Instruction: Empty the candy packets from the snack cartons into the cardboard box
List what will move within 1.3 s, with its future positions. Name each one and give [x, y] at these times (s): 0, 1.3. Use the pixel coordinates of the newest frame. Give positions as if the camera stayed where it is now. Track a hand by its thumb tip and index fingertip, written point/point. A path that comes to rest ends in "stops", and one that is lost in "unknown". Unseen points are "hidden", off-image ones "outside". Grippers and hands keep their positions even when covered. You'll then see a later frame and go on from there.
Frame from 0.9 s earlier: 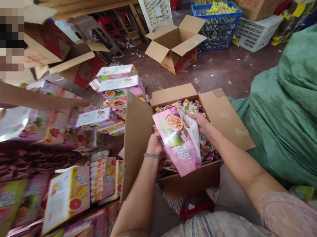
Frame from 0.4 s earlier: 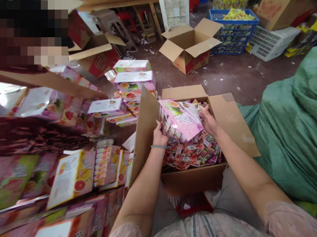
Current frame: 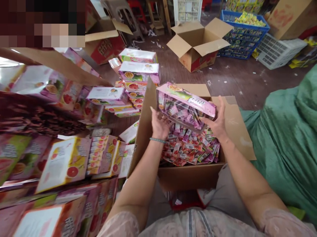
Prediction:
pink passion fruit snack carton: [186, 107] [198, 109]
left hand: [152, 109]/[163, 107] [164, 103]/[173, 101]
right hand: [198, 119]/[217, 96] [226, 121]/[230, 87]

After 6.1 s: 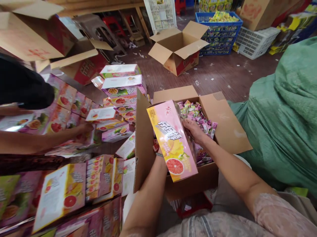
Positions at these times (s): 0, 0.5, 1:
pink and yellow grapefruit snack carton: [172, 140] [180, 128] [174, 127]
right hand: [180, 119]/[181, 125] [193, 110]/[196, 114] unknown

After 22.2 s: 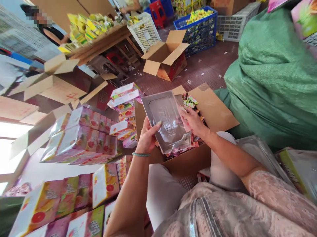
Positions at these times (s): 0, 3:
left hand: [161, 120]/[157, 113] [142, 146]/[142, 151]

